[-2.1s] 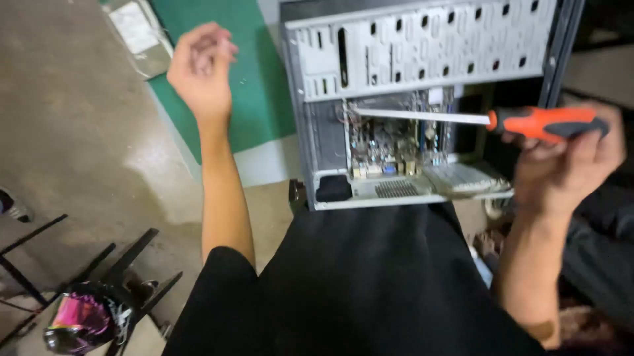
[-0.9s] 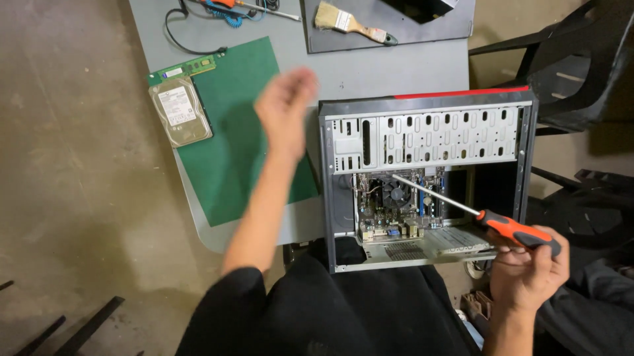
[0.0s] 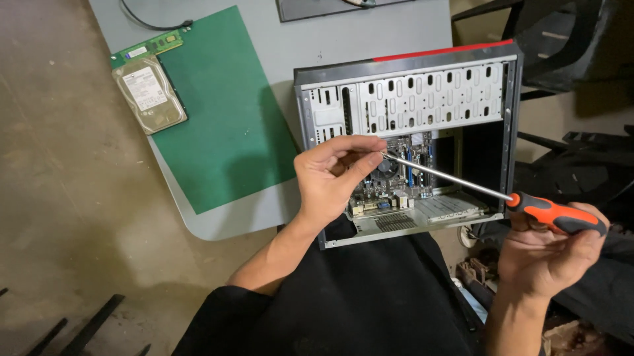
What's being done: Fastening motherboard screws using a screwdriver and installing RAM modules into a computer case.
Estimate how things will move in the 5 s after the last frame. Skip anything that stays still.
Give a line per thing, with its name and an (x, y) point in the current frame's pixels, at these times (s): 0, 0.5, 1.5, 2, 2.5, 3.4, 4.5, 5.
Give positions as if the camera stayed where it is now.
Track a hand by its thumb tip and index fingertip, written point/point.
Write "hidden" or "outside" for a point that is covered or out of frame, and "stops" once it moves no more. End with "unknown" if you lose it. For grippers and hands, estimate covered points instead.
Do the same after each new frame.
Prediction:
orange and black long screwdriver: (514, 201) (492, 204) (541, 227) (536, 231) (524, 219) (500, 193) (502, 165) (498, 160)
small silver screw: (383, 153) (416, 157) (458, 166) (462, 184) (460, 181) (461, 168) (452, 131) (447, 130)
left hand: (381, 156)/(378, 145) (412, 157)/(413, 146) (507, 168)/(503, 141) (447, 136)/(453, 129) (404, 185)/(412, 156) (385, 180)/(398, 151) (381, 179)/(397, 151) (379, 175)/(397, 152)
right hand: (589, 234)/(570, 212) (548, 227)/(519, 216) (594, 255)/(563, 239) (590, 260)/(585, 256) (573, 245)/(573, 239) (535, 216)/(544, 209) (532, 187)/(542, 181) (527, 178)/(538, 172)

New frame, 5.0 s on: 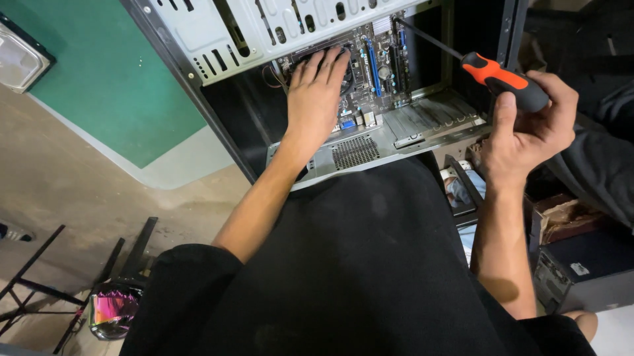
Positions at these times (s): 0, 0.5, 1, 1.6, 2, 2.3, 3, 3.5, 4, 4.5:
orange and black long screwdriver: (473, 63) (464, 51) (455, 49) (455, 42) (435, 38) (468, 35) (512, 46) (542, 89) (564, 127) (582, 153)
small silver screw: (396, 19) (394, 22) (389, 32) (383, 33) (396, 30) (408, 26) (436, 18) (420, 30) (407, 75) (388, 108)
left hand: (328, 91)/(346, 54) (377, 50)/(387, 12) (378, 25)/outside (377, 29)/outside (378, 31)/(378, 0) (389, 41)/(388, 10) (406, 31)/outside (419, 38)/(429, 21) (401, 77)/(411, 68) (383, 106)/(393, 97)
right hand: (510, 93)/(532, 77) (495, 72)/(521, 54) (471, 66)/(503, 42) (453, 31)/(521, 32) (444, 47)/(455, 28) (483, 37)/(496, 21) (539, 56)/(550, 39) (584, 104)/(596, 92) outside outside

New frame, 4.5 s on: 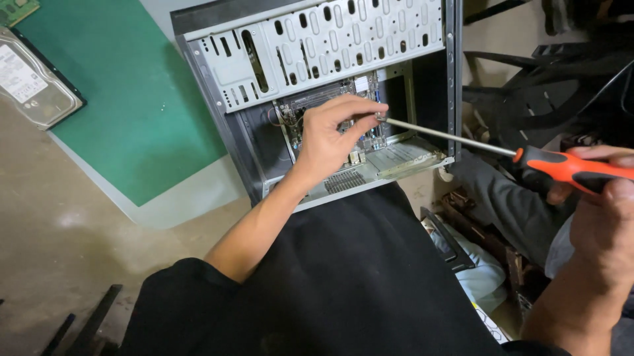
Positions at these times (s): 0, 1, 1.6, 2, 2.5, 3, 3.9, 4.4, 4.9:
orange and black long screwdriver: (522, 156) (534, 166) (509, 154) (507, 135) (463, 92) (450, 81) (442, 76) (430, 77) (416, 74)
small silver screw: (381, 119) (374, 130) (378, 124) (393, 101) (394, 67) hidden hidden hidden hidden
left hand: (377, 118)/(385, 109) (367, 111)/(363, 128) (380, 120)/(370, 120) (388, 131)/(376, 78) (383, 104)/(362, 83) (376, 106)/(360, 84) (376, 104)/(372, 74) (376, 97)/(374, 58) (377, 94)/(377, 71)
right hand: (618, 188)/(614, 161) outside/(596, 165) (596, 171)/(593, 153) (577, 148)/(581, 140) (495, 101)/(503, 94) (478, 88)/(486, 82) (469, 77)/(475, 71) (437, 93)/(450, 67) (407, 76)/(441, 65)

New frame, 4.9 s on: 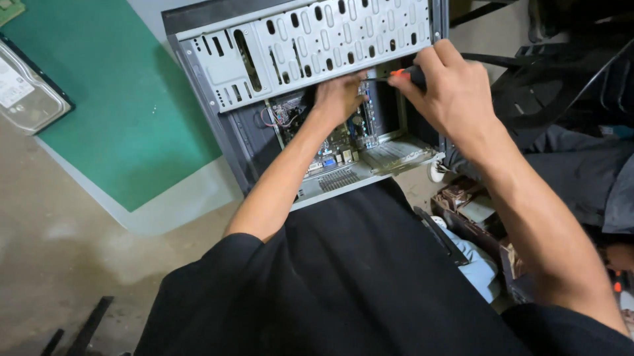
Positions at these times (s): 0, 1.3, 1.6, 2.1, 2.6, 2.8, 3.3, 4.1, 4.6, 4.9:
left hand: (364, 98)/(364, 76) (406, 81)/(403, 69) (410, 92)/(412, 62) (398, 88)/(427, 37) (382, 76)/(425, 34) (397, 75)/(429, 23) (396, 82)/(427, 30) (388, 79)/(429, 32) (391, 77)/(424, 37) (401, 85)/(422, 45)
right hand: (392, 78)/(423, 67) (390, 81)/(432, 70) (387, 85)/(416, 63) (397, 63)/(439, 67) (384, 62)/(428, 64) (432, 72)/(413, 52) (424, 76)/(410, 61) (384, 89)/(420, 40) (415, 102)/(410, 59) (396, 76)/(430, 61)

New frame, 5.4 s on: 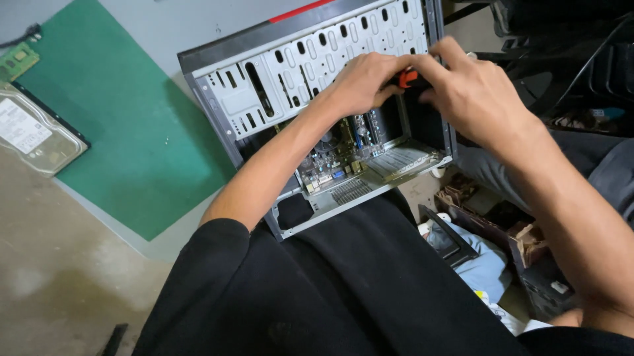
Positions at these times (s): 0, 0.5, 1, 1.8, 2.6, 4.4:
left hand: (396, 91)/(410, 73) (401, 99)/(434, 52) (421, 97)/(436, 44) (408, 101)/(433, 55) (420, 108)/(437, 54) outside
right hand: (425, 99)/(421, 61) (425, 84)/(430, 65) (406, 90)/(435, 77) (415, 89)/(441, 77) (425, 96)/(436, 69) unknown

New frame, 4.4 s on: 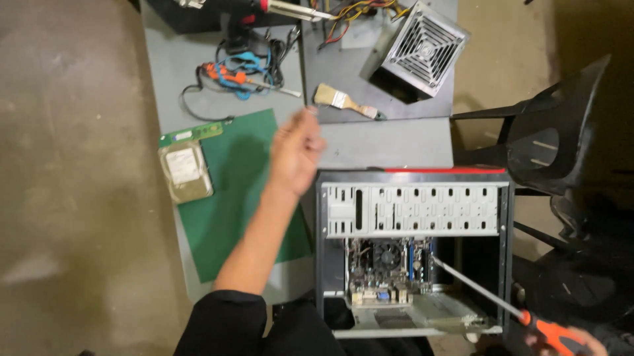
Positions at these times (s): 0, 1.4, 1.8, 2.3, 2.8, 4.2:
orange and black long screwdriver: hidden outside outside outside outside (492, 340)
small silver screw: hidden (459, 351) (472, 342) (489, 308) (446, 295) (416, 295)
left hand: (310, 115)/(313, 114) (456, 347)/(462, 343) (468, 340)/(474, 341) (485, 310)/(490, 298) (426, 263)/(428, 246) (395, 247)/(395, 242)

